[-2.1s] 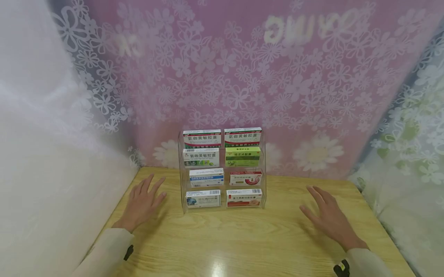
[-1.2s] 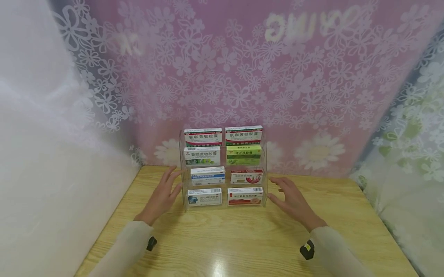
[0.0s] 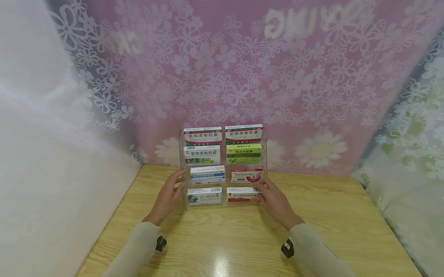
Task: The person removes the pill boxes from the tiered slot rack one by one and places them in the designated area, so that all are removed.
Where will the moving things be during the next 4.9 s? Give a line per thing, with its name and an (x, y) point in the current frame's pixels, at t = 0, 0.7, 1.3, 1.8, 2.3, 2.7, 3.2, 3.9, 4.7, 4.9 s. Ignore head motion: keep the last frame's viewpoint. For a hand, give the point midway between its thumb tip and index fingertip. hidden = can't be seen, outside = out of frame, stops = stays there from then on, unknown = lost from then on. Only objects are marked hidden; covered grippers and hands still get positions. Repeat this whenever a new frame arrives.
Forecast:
red and white pill box with pink circle: (243, 195) (273, 184) (294, 203) (292, 203) (289, 200) stops
white pill box with blue head picture: (205, 195) (205, 195) (205, 195) (205, 195) (205, 195) (205, 195) (205, 195) (204, 197) (239, 184) (263, 184)
right hand: (259, 190) (289, 176) (309, 193) (302, 200) (298, 195) (275, 186) (232, 188) (220, 194) (257, 178) (282, 178)

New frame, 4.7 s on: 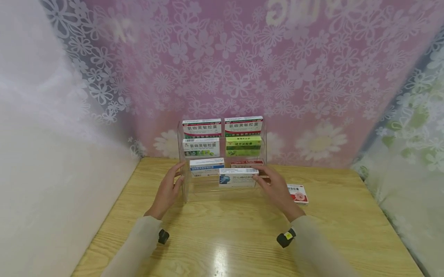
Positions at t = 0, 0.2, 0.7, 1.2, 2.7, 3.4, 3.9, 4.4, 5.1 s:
white pill box with blue head picture: (239, 178) (263, 177) (315, 182) (330, 192) (322, 194) stops
white pill box with red U shape: (246, 165) (246, 165) (246, 165) (246, 165) (246, 165) (246, 165) (246, 165) (242, 169) (260, 162)
right hand: (257, 171) (282, 171) (335, 177) (348, 181) (317, 175) (268, 164) (259, 169) (255, 165) (276, 155)

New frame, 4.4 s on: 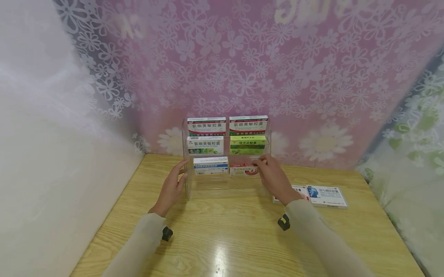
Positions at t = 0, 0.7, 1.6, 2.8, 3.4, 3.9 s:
white pill box with red U shape: (246, 168) (264, 161) (346, 181) (364, 202) stops
right hand: (259, 165) (281, 155) (365, 177) (382, 199) (348, 197) (342, 195)

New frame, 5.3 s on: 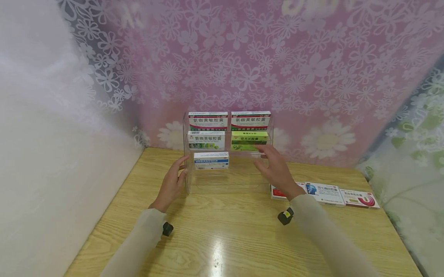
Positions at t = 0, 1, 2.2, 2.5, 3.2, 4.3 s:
white pill box with blue stripe: (212, 160) (213, 155) (291, 197) (296, 212) (293, 211) (291, 210)
right hand: (257, 153) (231, 150) (309, 188) (313, 201) (304, 216) (285, 163)

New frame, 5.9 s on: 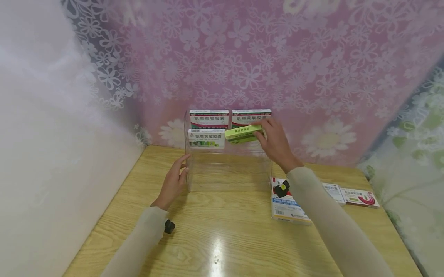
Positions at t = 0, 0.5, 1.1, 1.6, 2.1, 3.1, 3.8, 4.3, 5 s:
lime green pill box: (243, 134) (282, 151) (323, 208) (336, 218) (331, 214) (329, 213) stops
right hand: (257, 129) (299, 144) (341, 196) (353, 207) (349, 207) (344, 210) (298, 165) (251, 138) (224, 135)

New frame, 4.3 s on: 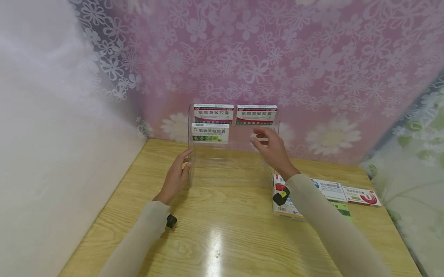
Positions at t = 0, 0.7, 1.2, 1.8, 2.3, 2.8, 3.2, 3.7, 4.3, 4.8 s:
white pill box with green band: (210, 133) (210, 134) (218, 127) (275, 132) (328, 163) (372, 195) (382, 214) (374, 219) (372, 218) (369, 218)
right hand: (256, 134) (228, 131) (237, 127) (296, 129) (351, 160) (397, 188) (412, 206) (399, 212) (397, 213) (366, 175)

